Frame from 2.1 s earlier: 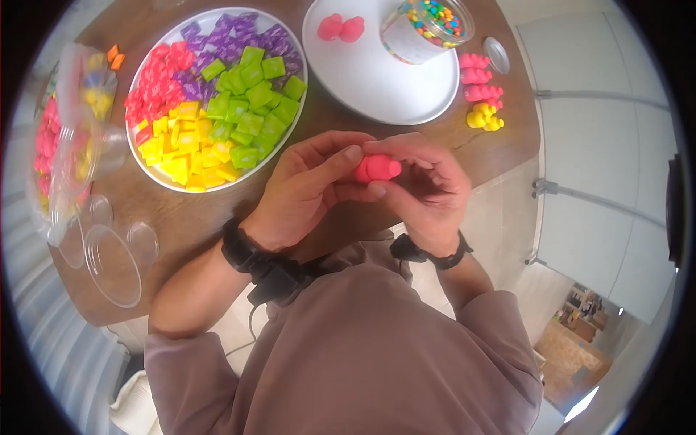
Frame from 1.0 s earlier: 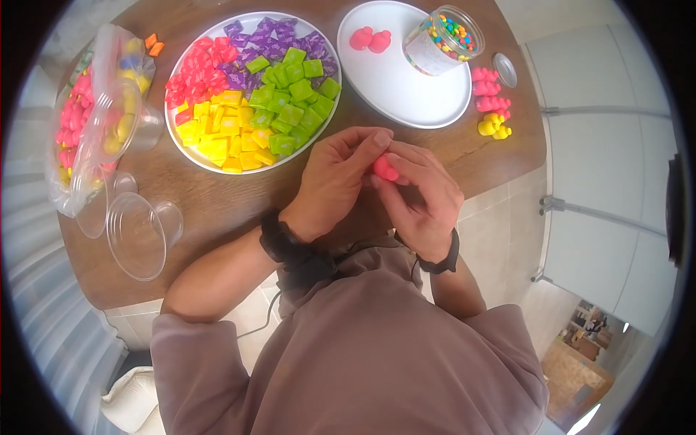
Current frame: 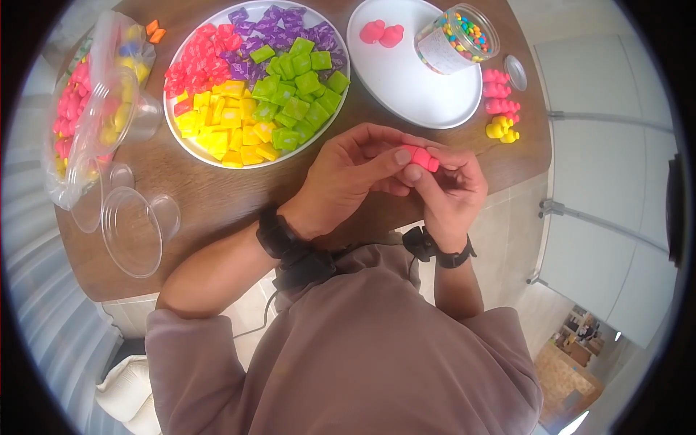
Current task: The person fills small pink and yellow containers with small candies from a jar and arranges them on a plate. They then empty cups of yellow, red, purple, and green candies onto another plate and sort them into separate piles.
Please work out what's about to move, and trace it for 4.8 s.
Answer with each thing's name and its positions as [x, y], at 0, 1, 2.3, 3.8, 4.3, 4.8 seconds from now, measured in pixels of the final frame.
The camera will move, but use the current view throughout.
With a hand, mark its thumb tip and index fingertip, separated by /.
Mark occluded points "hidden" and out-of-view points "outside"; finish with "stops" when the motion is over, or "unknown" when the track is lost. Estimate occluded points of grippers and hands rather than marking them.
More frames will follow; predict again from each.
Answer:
small pink bear-shaped container: [421, 159] [470, 166] [521, 135] stops
left hand: [398, 145]/[409, 137] [410, 205]/[416, 153] outside/[526, 308] unknown
right hand: [409, 170]/[427, 157] [467, 164]/[477, 163] [521, 143]/[526, 141] stops

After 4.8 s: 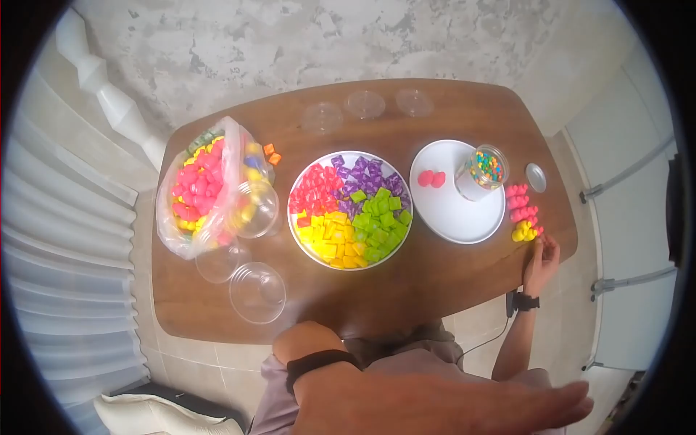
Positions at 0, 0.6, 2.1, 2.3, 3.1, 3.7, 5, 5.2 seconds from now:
small pink bear-shaped container: [425, 178] [425, 178] [425, 178] [425, 178] [425, 178] [425, 178] [468, 263] [469, 264]
left hand: outside/[531, 387] [428, 427]/[491, 357] [486, 261]/[499, 191] [462, 250]/[469, 178] [426, 316]/[435, 170] [482, 251]/[491, 220] [497, 274]/[502, 272] [499, 276]/[503, 275]
right hand: [540, 240]/[544, 236] [540, 240]/[545, 235] outside outside [550, 424]/[499, 398] [476, 289]/[484, 270] [480, 280]/[489, 266] [480, 280]/[486, 274]

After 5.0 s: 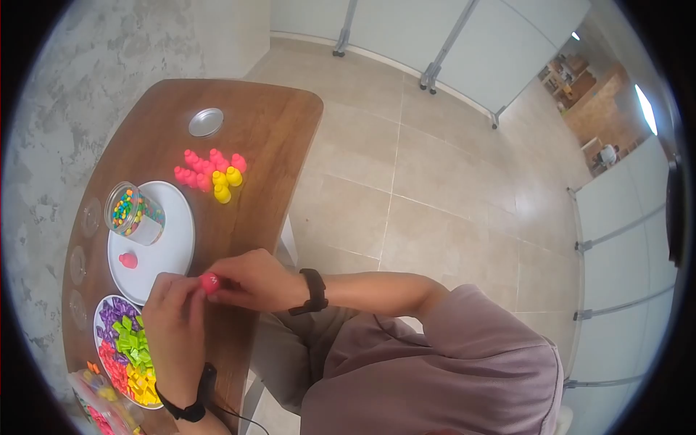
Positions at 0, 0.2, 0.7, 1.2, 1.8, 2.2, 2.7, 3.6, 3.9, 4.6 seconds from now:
small pink bear-shaped container: [209, 283] [215, 280] [208, 282] [179, 357] [170, 350] [174, 348] [175, 343] [167, 337] [168, 335] [198, 325]
left hand: [193, 291]/[193, 284] [201, 287]/[202, 281] [187, 274]/[204, 277] [186, 308]/[208, 320] [169, 306]/[185, 312] [171, 305]/[186, 316] [170, 305]/[185, 312] [159, 307]/[178, 311] [160, 308]/[181, 309] [202, 310]/[204, 292]
right hand: [215, 296]/[208, 273] [214, 296]/[218, 279] [217, 301]/[222, 288] [201, 332]/[176, 293] [108, 219]/[108, 211] [120, 217]/[123, 216] [123, 214]/[122, 215] [170, 306]/[155, 301] [190, 317]/[170, 306] [230, 310]/[216, 301]

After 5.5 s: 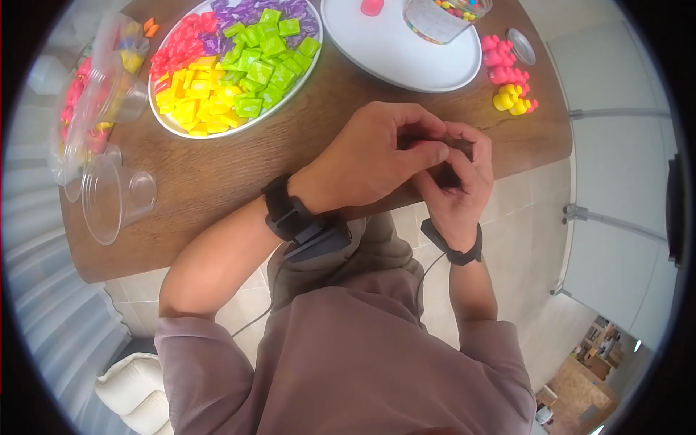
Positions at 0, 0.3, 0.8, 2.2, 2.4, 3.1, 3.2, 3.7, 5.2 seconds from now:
small pink bear-shaped container: [426, 150] [423, 154] [518, 147] [525, 120] stops
left hand: [442, 155]/[442, 138] [444, 162]/[444, 136] [438, 166]/[438, 145] [405, 244]/[417, 222] [327, 276]/[333, 252] [312, 218]/[303, 197] [310, 218]/[303, 198] [312, 205]/[309, 186] [333, 267]/[331, 262]
right hand: [416, 164]/[430, 145] [412, 164]/[432, 146] [505, 148]/[519, 144] [399, 242]/[426, 210] [378, 258]/[394, 224] [349, 198]/[349, 176] [350, 194]/[351, 174] [345, 172]/[346, 155] [490, 237]/[483, 236]

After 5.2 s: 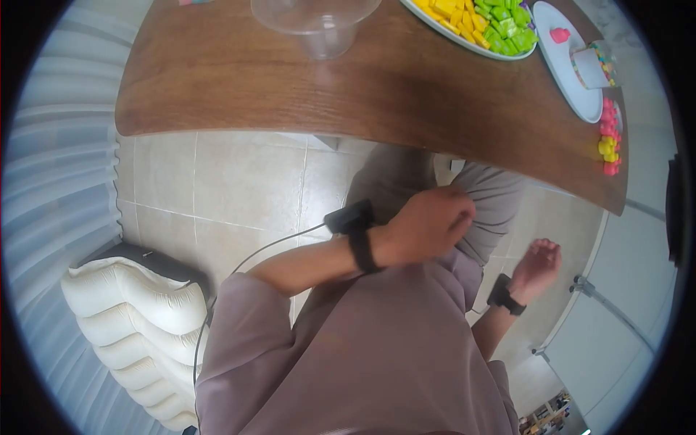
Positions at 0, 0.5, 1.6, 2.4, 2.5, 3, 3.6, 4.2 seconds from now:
left hand: [467, 218]/[466, 213] [545, 167]/[546, 158] [510, 18]/[505, 24] [481, 2]/[480, 6] [481, 11]/[478, 12] [526, 58]/[522, 59] outside [506, 41]/[519, 22]
right hand: [560, 250]/[556, 247] [615, 182]/[621, 161] [535, 85]/[535, 79] [535, 86]/[535, 79] [534, 86]/[535, 78] [558, 71]/[559, 63] [562, 35]/[549, 26] [554, 43]/[556, 23]

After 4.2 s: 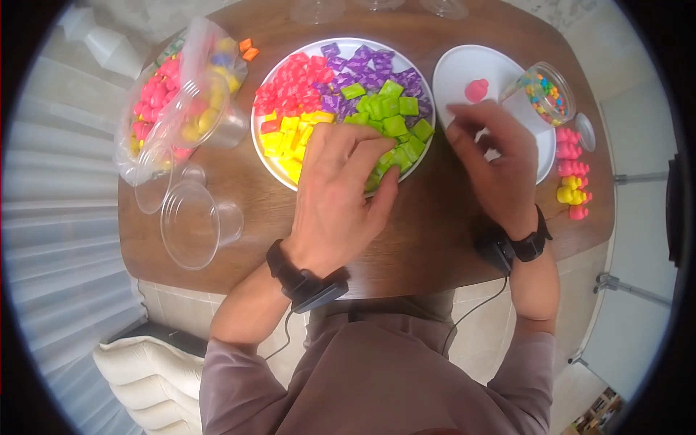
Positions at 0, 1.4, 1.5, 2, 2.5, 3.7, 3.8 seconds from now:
small pink bear-shaped container: [476, 90] [476, 90] [476, 90] [476, 90] [522, 144] hidden hidden
left hand: [383, 171]/[390, 145] [403, 183]/[415, 172] [404, 185]/[416, 175] [404, 181]/[415, 174] [416, 196]/[427, 191] [439, 216]/[438, 188] [443, 222]/[439, 210]
right hand: [453, 133]/[451, 104] [494, 132]/[501, 111] [494, 132]/[498, 112] [561, 131]/[562, 124] [524, 169]/[533, 158] [442, 217]/[458, 203] [426, 239]/[438, 224]

